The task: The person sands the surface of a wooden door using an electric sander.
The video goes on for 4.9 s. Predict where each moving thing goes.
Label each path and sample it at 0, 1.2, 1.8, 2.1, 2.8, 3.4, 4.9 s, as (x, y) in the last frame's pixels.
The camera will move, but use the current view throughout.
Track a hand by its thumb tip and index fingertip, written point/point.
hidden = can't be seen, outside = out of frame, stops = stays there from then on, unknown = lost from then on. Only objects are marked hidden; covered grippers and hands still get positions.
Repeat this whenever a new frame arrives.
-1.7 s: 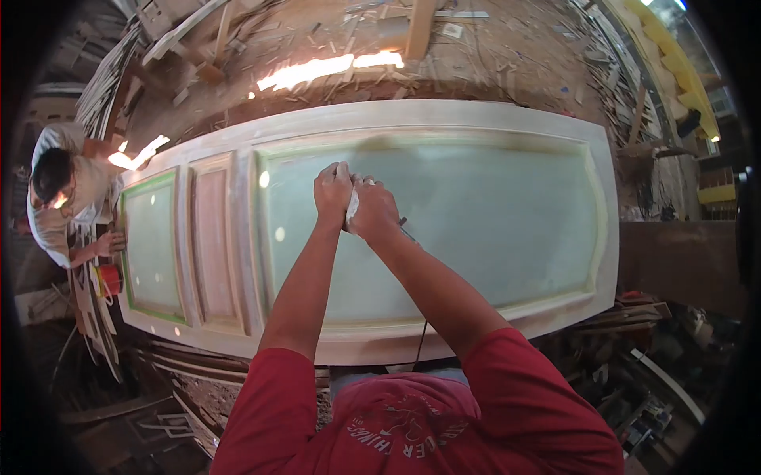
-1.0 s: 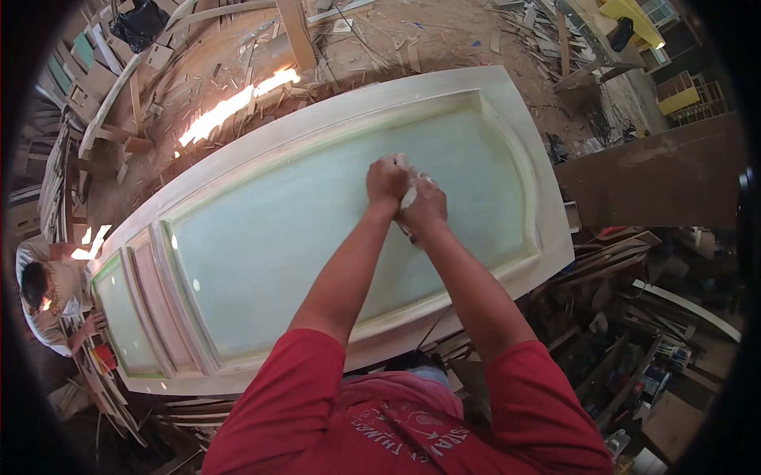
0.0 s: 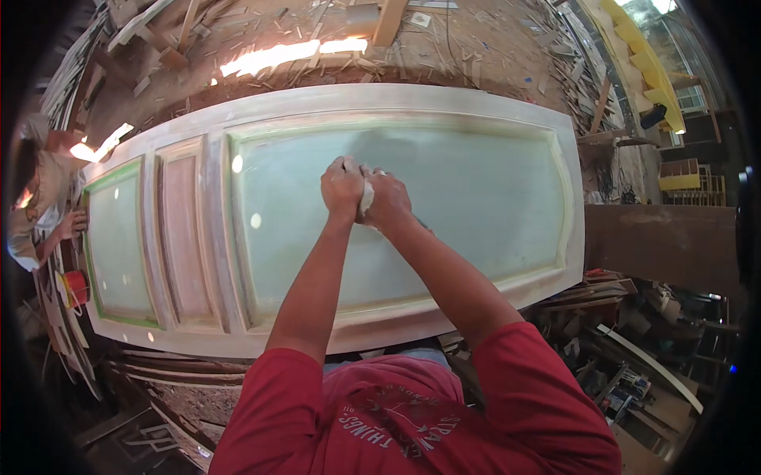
corded electric sander: (366, 195) (478, 201) (504, 211) (423, 213) (265, 249) (424, 221) (319, 217)
left hand: (346, 157)/(348, 165) (472, 165)/(469, 173) (500, 180)/(493, 185) (406, 175)/(407, 186) (239, 217)/(250, 223) (413, 182)/(416, 192) (287, 201)/(300, 206)
right hand: (352, 207)/(363, 176) (467, 209)/(479, 182) (493, 216)/(508, 194) (408, 223)/(418, 194) (268, 257)/(262, 224) (416, 229)/(423, 197) (327, 241)/(315, 196)

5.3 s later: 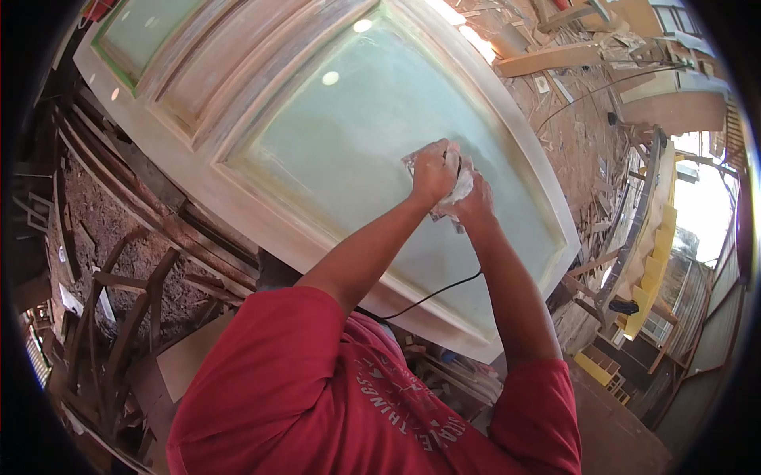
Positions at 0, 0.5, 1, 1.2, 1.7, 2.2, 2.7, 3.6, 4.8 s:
corded electric sander: (457, 183) (448, 175) (374, 104) (390, 115) (470, 195) (432, 145) (378, 102) (446, 178) (328, 203)
left hand: (453, 145)/(448, 158) (443, 137)/(439, 148) (354, 65)/(361, 79) (371, 77)/(377, 90) (467, 168)/(462, 171) (419, 109)/(418, 120) (356, 67)/(362, 78) (433, 151)/(431, 158) (302, 170)/(311, 174)
right hand: (439, 198)/(459, 162) (434, 186)/(453, 153) (371, 118)/(379, 84) (388, 130)/(393, 92) (461, 207)/(470, 173) (432, 157)/(436, 124) (375, 115)/(380, 86) (441, 191)/(448, 159) (323, 214)/(324, 175)

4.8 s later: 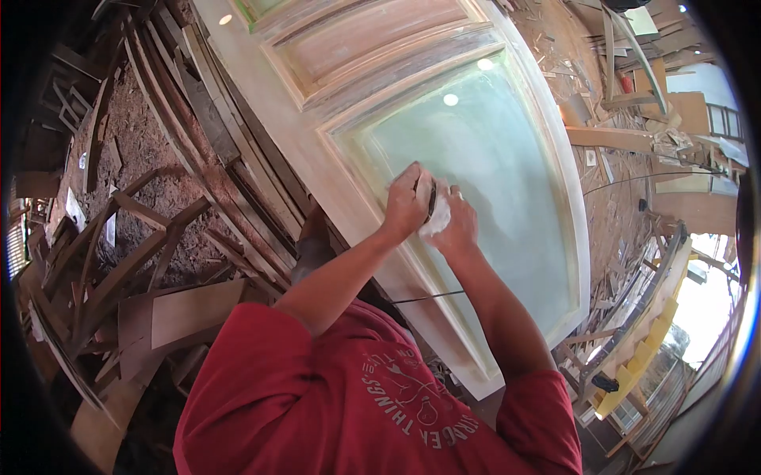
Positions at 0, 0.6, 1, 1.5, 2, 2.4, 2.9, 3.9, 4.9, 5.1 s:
corded electric sander: (434, 209) (433, 126) (480, 111) (422, 141) (468, 233) (485, 272) (413, 193) (492, 323) (445, 220) (427, 183)
left hand: (423, 172)/(425, 179) (430, 89)/(430, 102) (483, 74)/(478, 82) (423, 98)/(414, 105) (477, 201)/(466, 202) (501, 251)/(488, 248) (399, 208)/(432, 183) (487, 337)/(501, 315) (438, 237)/(459, 209) (413, 199)/(438, 169)
right hand: (426, 217)/(437, 184) (425, 136)/(443, 107) (462, 109)/(485, 100) (391, 150)/(412, 118) (459, 244)/(478, 217) (472, 280)/(506, 262) (396, 199)/(416, 183) (478, 327)/(491, 318) (431, 229)/(446, 213) (410, 194)/(430, 174)

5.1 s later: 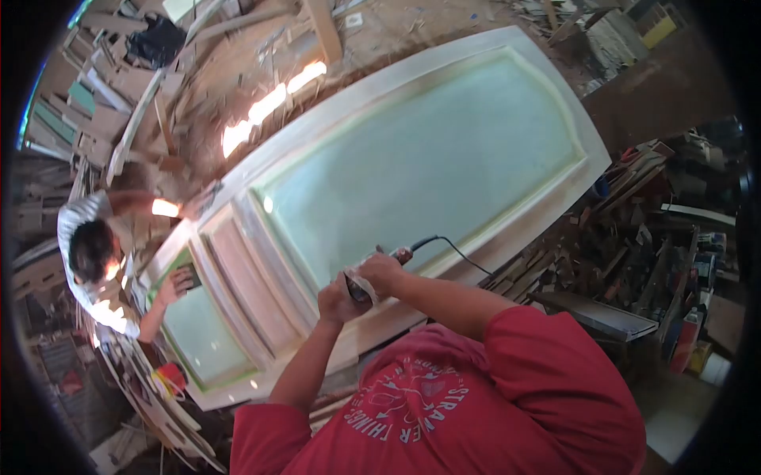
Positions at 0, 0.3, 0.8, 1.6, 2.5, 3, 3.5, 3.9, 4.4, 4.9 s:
corded electric sander: (361, 283) (344, 298) (390, 274) (339, 281) (363, 282) (388, 274) (413, 271) (374, 284) (359, 297) (414, 277)
left hand: (372, 298)/(349, 278) (350, 314)/(329, 292) (391, 290)/(372, 269) (341, 297)/(324, 277) (365, 297)/(348, 275) (391, 288)/(373, 267) (414, 282)/(394, 266) (378, 296)/(356, 278) (363, 309)/(341, 292) (411, 290)/(393, 272)
right hand: (371, 293)/(356, 276) (348, 305)/(332, 290) (395, 287)/(386, 263) (344, 294)/(333, 268) (370, 292)/(359, 270) (395, 281)/(384, 255) (422, 280)/(406, 250) (384, 292)/(367, 268) (370, 302)/(346, 278) (422, 287)/(408, 256)

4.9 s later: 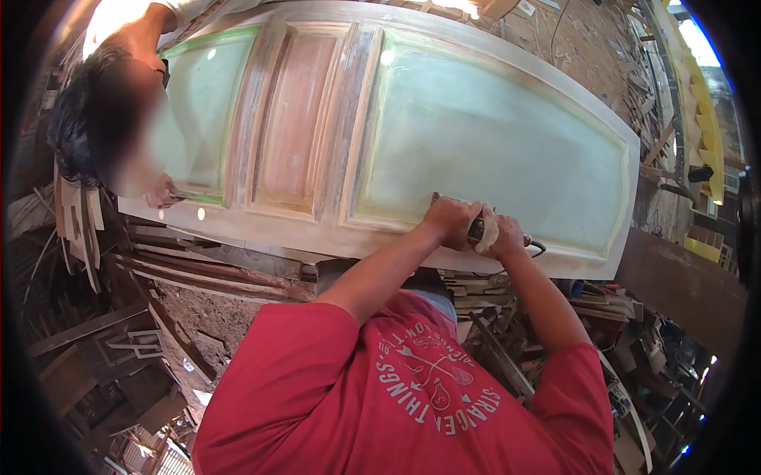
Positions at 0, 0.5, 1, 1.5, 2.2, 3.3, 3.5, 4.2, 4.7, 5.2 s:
corded electric sander: (480, 229) (433, 212) (408, 197) (422, 198) (407, 191) (615, 218) (617, 215) (535, 138) (458, 119) (561, 154)
left hand: (471, 238)/(471, 211) (427, 226)/(426, 195) (409, 212)/(410, 180) (419, 215)/(424, 182) (398, 209)/(393, 153) (483, 207)/(470, 163) (490, 204)/(477, 157) (444, 170)/(435, 125) (430, 168)/(402, 128) (483, 170)/(466, 125)
right hand: (478, 243)/(484, 209) (427, 227)/(432, 193) (404, 211)/(408, 178) (419, 217)/(423, 193) (400, 212)/(403, 166) (619, 214)/(620, 222) (618, 213)/(625, 220) (532, 133)/(540, 136) (448, 132)/(468, 108) (560, 152)/(565, 155)

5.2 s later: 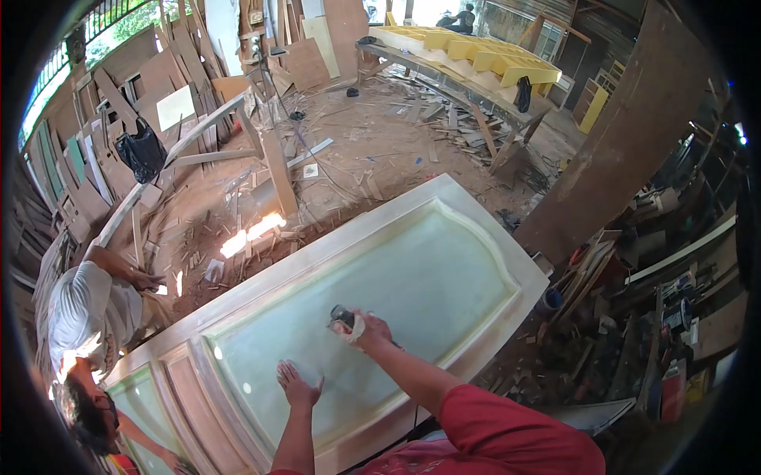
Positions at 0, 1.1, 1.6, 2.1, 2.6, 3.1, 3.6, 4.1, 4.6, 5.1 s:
corded electric sander: (347, 322) (374, 305) (268, 351) (273, 377) (385, 314) (438, 294) (337, 347) (260, 416) (250, 421) (252, 451)
left hand: (323, 379)/(285, 362) (291, 374)/(254, 363) (294, 408)/(259, 393) (302, 422)/(264, 410) (307, 424)/(263, 422) (300, 430)/(265, 429) (307, 449)/(277, 444) (303, 460)/(280, 453) (296, 465)/(281, 461) outside/(279, 472)
right hand: (339, 326)/(356, 314) (366, 303)/(388, 295) (262, 362)/(275, 340) (272, 390)/(272, 365) (380, 315)/(398, 304) (433, 291)/(452, 285) (328, 349)/(349, 333) (260, 426)/(264, 401) (251, 429)/(240, 403) (252, 459)/(241, 438)

